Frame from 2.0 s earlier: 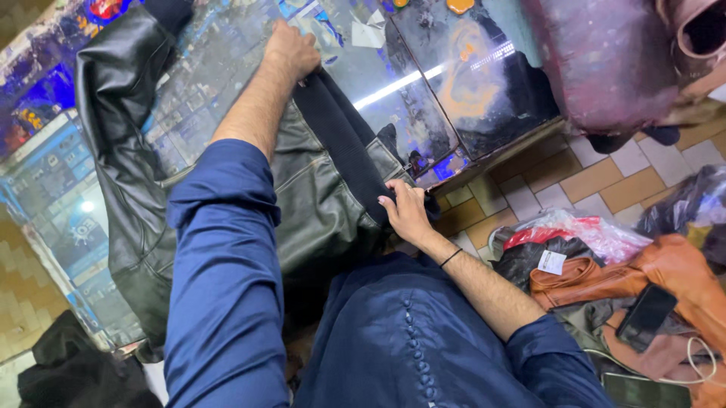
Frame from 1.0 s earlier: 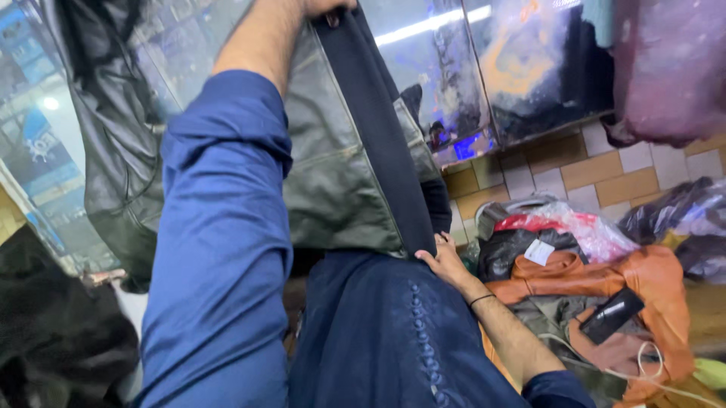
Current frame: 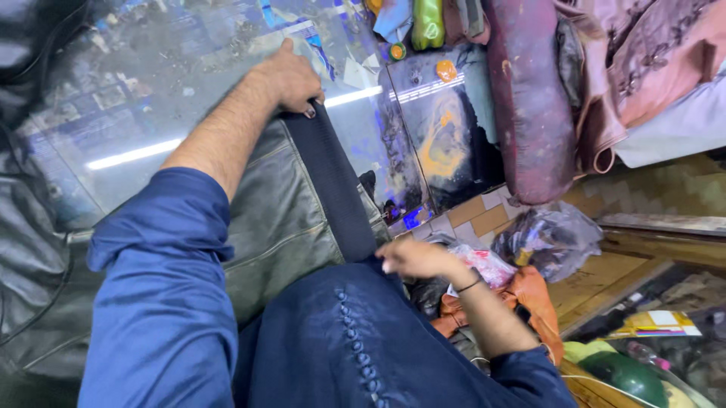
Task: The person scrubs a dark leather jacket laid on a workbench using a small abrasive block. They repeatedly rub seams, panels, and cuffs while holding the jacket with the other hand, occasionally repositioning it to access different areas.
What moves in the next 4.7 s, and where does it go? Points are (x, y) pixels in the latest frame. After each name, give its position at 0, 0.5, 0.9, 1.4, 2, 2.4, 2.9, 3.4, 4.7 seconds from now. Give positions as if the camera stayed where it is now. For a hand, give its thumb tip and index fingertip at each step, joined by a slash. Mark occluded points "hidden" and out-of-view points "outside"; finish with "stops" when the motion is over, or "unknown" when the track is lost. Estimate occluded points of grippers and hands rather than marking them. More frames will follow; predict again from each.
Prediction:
dark green leather jacket: (147, 261) (152, 252) (150, 260) (148, 254) (131, 263) (142, 255) (145, 261) (150, 259) (153, 250)
small brown and orange sponge block: (463, 20) (468, 1) (502, 110) (458, 124) (448, 132) (454, 146) (344, 216) (311, 215) (304, 179)
left hand: (306, 117)/(316, 105) (318, 119)/(329, 105) (319, 121)/(330, 107) (319, 117)/(328, 103) (322, 120)/(327, 104) (320, 120)/(324, 107) (315, 124)/(323, 115) (311, 121)/(328, 121) (312, 118)/(331, 118)
right hand: (385, 266)/(379, 262) (456, 9)/outside (511, 105)/(514, 93) (463, 119)/(475, 107) (457, 133)/(459, 127) (461, 146)/(465, 141) (343, 213)/(341, 200) (312, 222)/(313, 208) (306, 188)/(301, 175)

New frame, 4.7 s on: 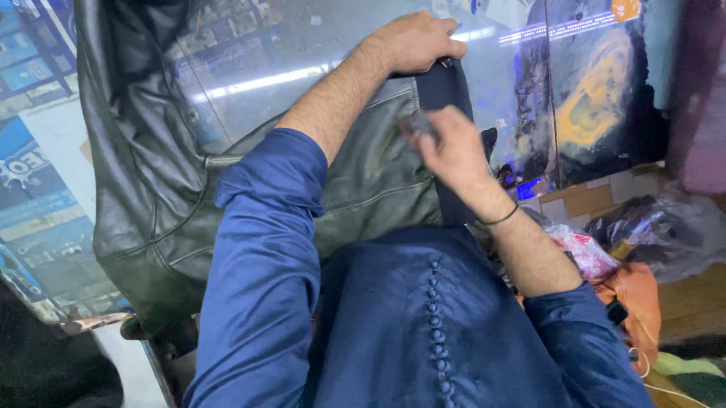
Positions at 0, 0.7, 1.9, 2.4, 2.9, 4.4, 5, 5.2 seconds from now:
dark green leather jacket: (261, 181) (249, 186) (253, 179) (281, 183) (293, 183) (284, 191) (282, 177) (283, 178)
small brown and orange sponge block: (417, 127) (413, 170) (437, 142) (466, 179) (396, 188) (413, 144) (350, 166) (336, 156)
left hand: (431, 57)/(453, 58) (436, 53)/(464, 43) (446, 40)/(459, 39) (387, 65)/(383, 26) (352, 95)/(343, 88) (297, 116)/(288, 106) (253, 153)/(248, 147) (250, 151)/(243, 146)
right hand: (420, 137)/(417, 123) (419, 170)/(419, 154) (440, 156)/(423, 146) (480, 180)/(482, 161) (392, 196)/(402, 185) (407, 157)/(420, 144) (346, 182)/(345, 158) (332, 174)/(327, 151)

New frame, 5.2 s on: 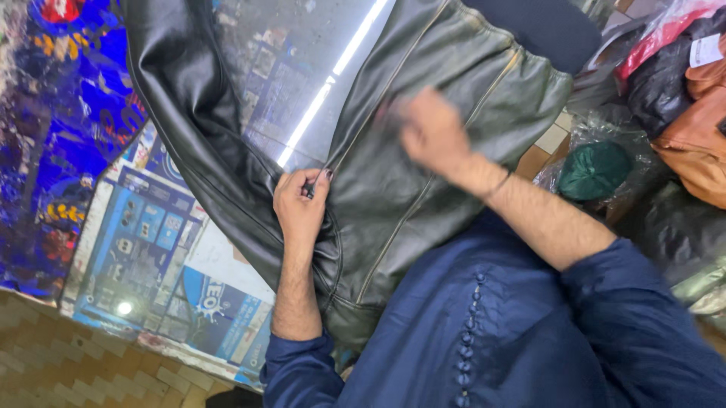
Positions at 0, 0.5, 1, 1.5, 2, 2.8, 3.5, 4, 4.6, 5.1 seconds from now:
dark green leather jacket: (369, 164) (368, 159) (370, 158) (353, 188) stops
small brown and orange sponge block: (395, 113) (415, 170) (435, 39) (452, 81) outside outside outside outside outside outside
left hand: (327, 173)/(319, 175) (324, 173)/(319, 174) (323, 170)/(317, 172) (361, 215)/(337, 200) (356, 221)/(328, 209) (344, 227)/(322, 217) (343, 226)/(322, 217) (341, 225)/(320, 217) (340, 218)/(317, 206) (336, 222)/(315, 206)
right hand: (403, 132)/(385, 114) (436, 168)/(411, 163) (444, 54)/(437, 31) (461, 101)/(447, 76) outside outside outside outside outside outside

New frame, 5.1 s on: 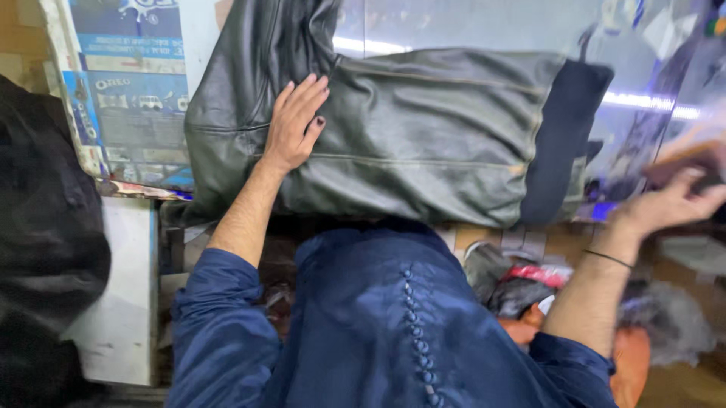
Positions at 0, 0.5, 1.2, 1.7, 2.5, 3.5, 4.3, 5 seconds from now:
dark green leather jacket: (363, 119) (363, 119) (387, 134) (389, 130) (385, 128) (361, 114) (376, 123) (371, 116)
small brown and orange sponge block: (684, 170) (540, 176) (416, 165) (358, 134) (436, 122) (388, 144) (359, 101) (382, 107)
left hand: (321, 119)/(326, 91) (301, 152)/(293, 86) (413, 92)/(409, 81) (412, 84)/(413, 79) (398, 74)/(404, 70) (352, 72)/(369, 51) (329, 83)/(341, 71) (283, 114)/(294, 101)
right hand: (688, 167)/(705, 159) (557, 179)/(565, 160) (411, 172)/(416, 165) (366, 155)/(371, 124) (439, 136)/(447, 121) (385, 160)/(387, 132) (372, 109)/(370, 81) (386, 117)/(386, 94)

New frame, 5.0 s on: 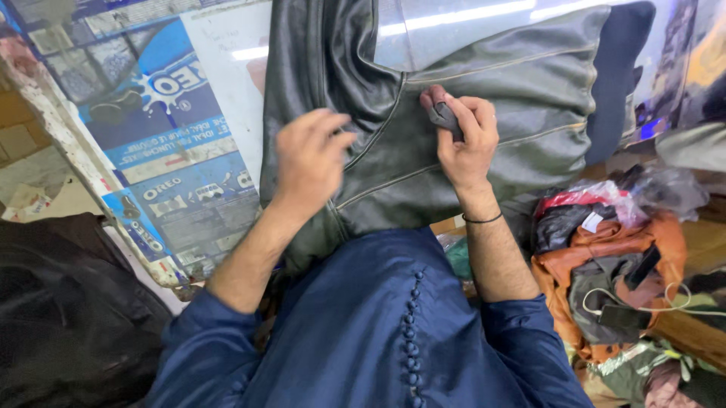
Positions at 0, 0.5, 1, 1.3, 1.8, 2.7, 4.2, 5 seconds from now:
small brown and orange sponge block: (440, 110) (407, 103) (414, 162) (369, 168) (385, 153) (363, 172) (377, 160) (417, 98)
left hand: (340, 152)/(351, 135) (361, 109)/(373, 75) (298, 176)/(246, 142) (297, 178)/(260, 141) (296, 181)/(263, 145) (297, 178)/(265, 143) (399, 72)/(410, 46) (392, 66)/(402, 21)
right hand: (443, 118)/(445, 97) (408, 120)/(407, 91) (432, 167)/(421, 152) (382, 181)/(366, 168) (394, 166)/(376, 150) (376, 182)/(356, 165) (386, 181)/(371, 155) (432, 114)/(431, 82)

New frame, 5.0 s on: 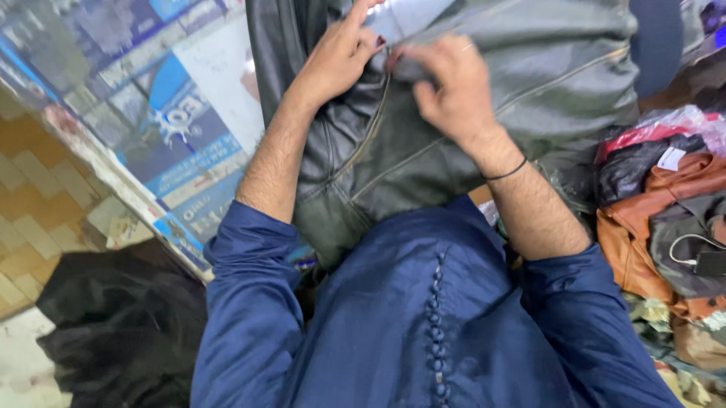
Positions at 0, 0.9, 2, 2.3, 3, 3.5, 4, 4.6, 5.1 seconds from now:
dark green leather jacket: (420, 96) (429, 89) (434, 90) (435, 93) (433, 94) (432, 94) (418, 91) (440, 88) (420, 86)
small brown and orange sponge block: (405, 66) (355, 209) (358, 188) (381, 177) (379, 169) (442, 134) (398, 128) (572, 68) (592, 51)
left hand: (377, 37)/outside (305, 182)/(270, 155) (305, 186)/(266, 160) (307, 185)/(265, 160) (303, 170)/(267, 146) (369, 105)/(336, 97) (358, 86)/(336, 101) (373, 79)/(362, 67) (359, 46)/(359, 40)
right hand: (426, 79)/(414, 45) (376, 207)/(344, 204) (378, 184)/(360, 181) (399, 181)/(378, 175) (395, 173)/(378, 167) (463, 145)/(444, 128) (402, 134)/(402, 134) (577, 82)/(562, 73) (617, 62)/(599, 42)

